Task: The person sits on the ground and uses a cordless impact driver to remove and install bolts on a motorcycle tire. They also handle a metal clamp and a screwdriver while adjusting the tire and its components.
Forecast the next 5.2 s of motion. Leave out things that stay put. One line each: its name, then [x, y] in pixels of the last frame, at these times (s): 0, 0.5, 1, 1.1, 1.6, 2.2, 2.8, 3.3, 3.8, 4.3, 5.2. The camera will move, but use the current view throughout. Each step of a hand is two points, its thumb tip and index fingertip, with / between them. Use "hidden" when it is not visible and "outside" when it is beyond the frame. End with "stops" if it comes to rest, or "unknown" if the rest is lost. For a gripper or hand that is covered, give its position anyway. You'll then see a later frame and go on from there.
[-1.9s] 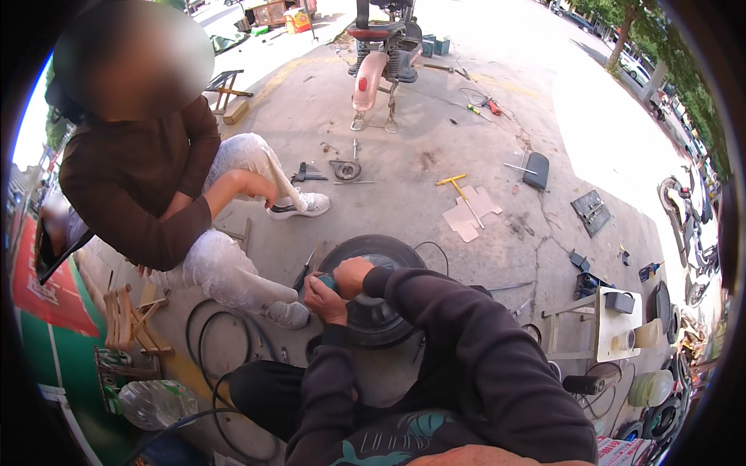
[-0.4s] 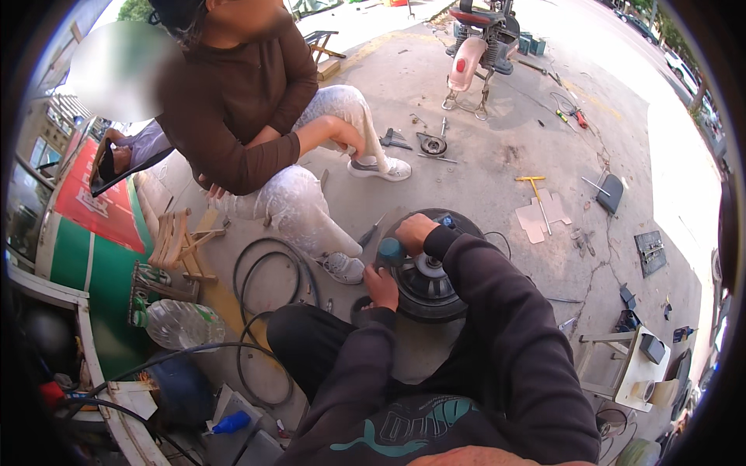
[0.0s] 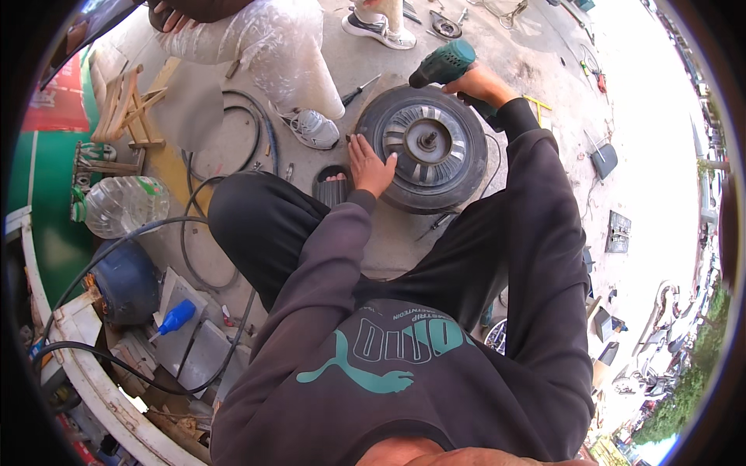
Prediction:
teal cordless driver: [450, 66] [436, 86] [438, 87] [439, 87] [438, 86] [415, 90] [403, 96] [399, 92] [388, 62] [472, 94] [449, 94]
right hand: [445, 91]/[449, 86] [429, 107]/[433, 105] [430, 106]/[434, 104] [430, 106]/[434, 104] [429, 107]/[433, 105] [424, 110]/[430, 104] [421, 108]/[425, 99] [417, 92]/[417, 86] [412, 66]/[410, 57] [462, 113]/[468, 108] [460, 105]/[459, 95]

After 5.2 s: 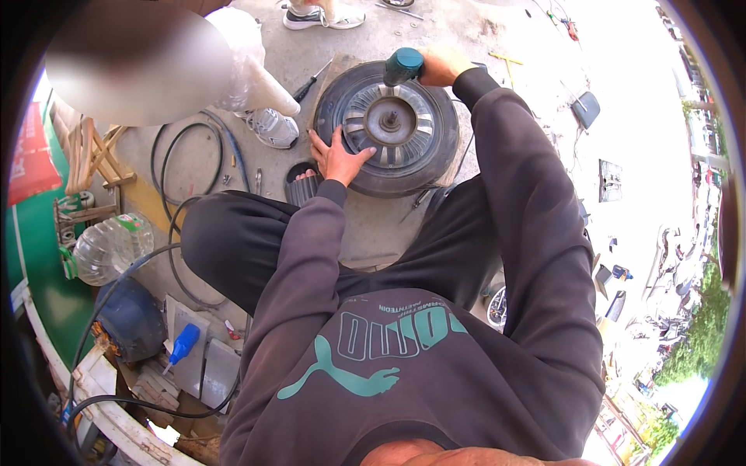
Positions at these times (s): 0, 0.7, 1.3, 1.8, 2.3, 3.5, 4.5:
teal cordless driver: [406, 65] [395, 65] [390, 61] [411, 28] [466, 77] [432, 70] [441, 50]
right hand: [420, 75]/[417, 65] [410, 79]/[415, 71] [412, 70]/[408, 59] [413, 56]/[419, 44] [453, 97]/[459, 96] [438, 95]/[440, 91] [446, 66]/[438, 46]

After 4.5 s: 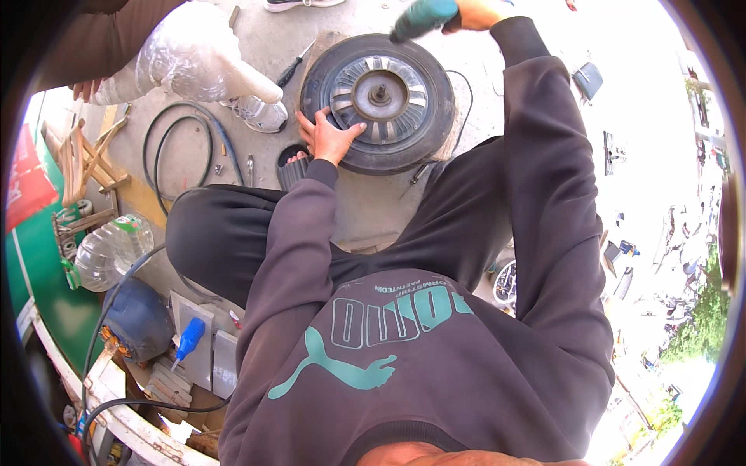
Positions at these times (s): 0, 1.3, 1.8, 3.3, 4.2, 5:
teal cordless driver: [427, 16] [476, 78] [440, 80] [436, 72] [467, 106] [442, 106]
right hand: [434, 33]/[424, 13] [464, 100]/[468, 96] [453, 96]/[453, 84] [450, 63]/[448, 61] [459, 132]/[456, 116] [447, 131]/[450, 120]

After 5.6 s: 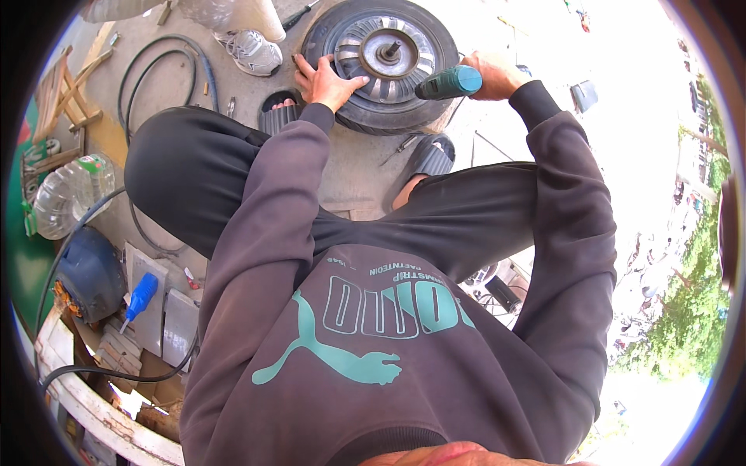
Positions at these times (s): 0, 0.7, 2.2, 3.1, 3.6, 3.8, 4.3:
teal cordless driver: [456, 82] [498, 66] [415, 78] [438, 80] [425, 88] [434, 81] [405, 76]
left hand: [364, 80]/[328, 54] [365, 83]/[328, 58] [363, 58]/[356, 49] [447, 75]/[429, 65] [446, 97]/[417, 69] [452, 93]/[430, 61] [347, 69]/[342, 66]
right hand: [469, 83]/[468, 79] [498, 65]/[490, 46] [428, 98]/[433, 87] [448, 89]/[443, 79] [429, 72]/[424, 72] [431, 70]/[426, 68] [427, 64]/[419, 60]

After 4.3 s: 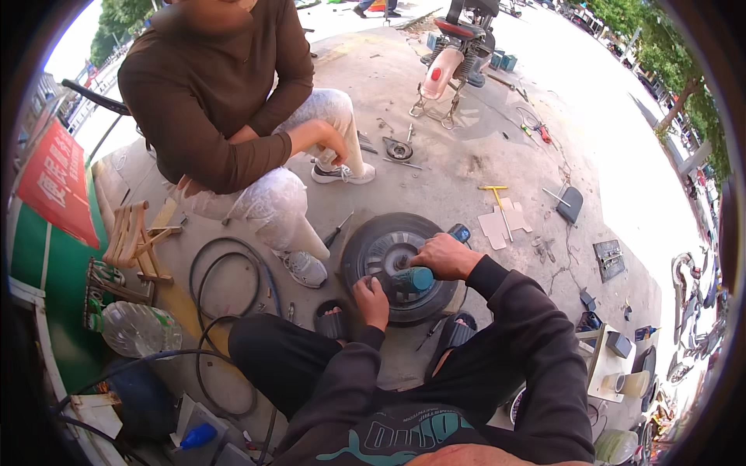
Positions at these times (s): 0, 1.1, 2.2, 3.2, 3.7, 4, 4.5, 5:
teal cordless driver: [415, 278] [479, 299] [493, 300] stops
hex key set in black holder: [366, 144] [366, 144] [359, 148] [476, 202] [484, 260] [458, 282] [443, 255] [435, 255]
left hand: [375, 280]/[371, 278] [366, 173]/[365, 168] [368, 164]/[369, 162] [440, 171]/[444, 164] [433, 210]/[445, 206] [448, 257]/[450, 252] [419, 246]/[424, 241] [412, 251]/[416, 247]
right hand: [426, 265]/[420, 265] [489, 322]/[490, 301] [505, 361]/[514, 345] [512, 230]/[504, 227] [502, 259]/[492, 247] [464, 290]/[459, 265] [459, 267]/[466, 246] [446, 280]/[450, 258]

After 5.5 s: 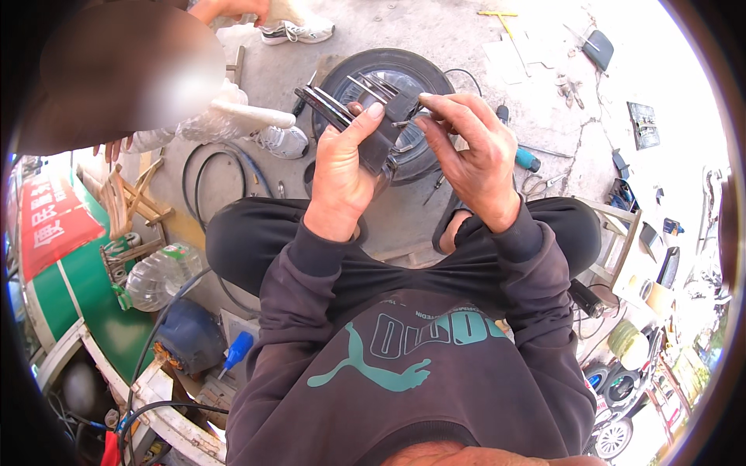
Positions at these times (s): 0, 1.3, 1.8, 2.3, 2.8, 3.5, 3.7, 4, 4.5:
hex key set in black holder: [373, 122] [342, 111] [359, 118] [352, 120] [344, 123] [359, 124] [361, 127] [346, 133] [297, 120]
single long hex key: hidden [414, 125] [423, 125] [428, 124] [400, 124] [413, 116] [381, 113] [377, 117] [371, 124]
left hand: [374, 106]/[367, 102] [342, 99]/[346, 93] [365, 95]/[358, 93] [363, 108]/[346, 103] [365, 115]/[350, 110] [383, 127]/[368, 119] [377, 122]/[365, 115] [361, 116]/[347, 115] [297, 102]/[293, 101]
right hand: [422, 119]/[425, 98] [442, 132]/[423, 125] [457, 149]/[450, 133] [446, 136]/[445, 122] [431, 157]/[423, 143] [414, 126]/[409, 108] [406, 128]/[399, 108] [385, 143]/[374, 127] [435, 146]/[424, 142]

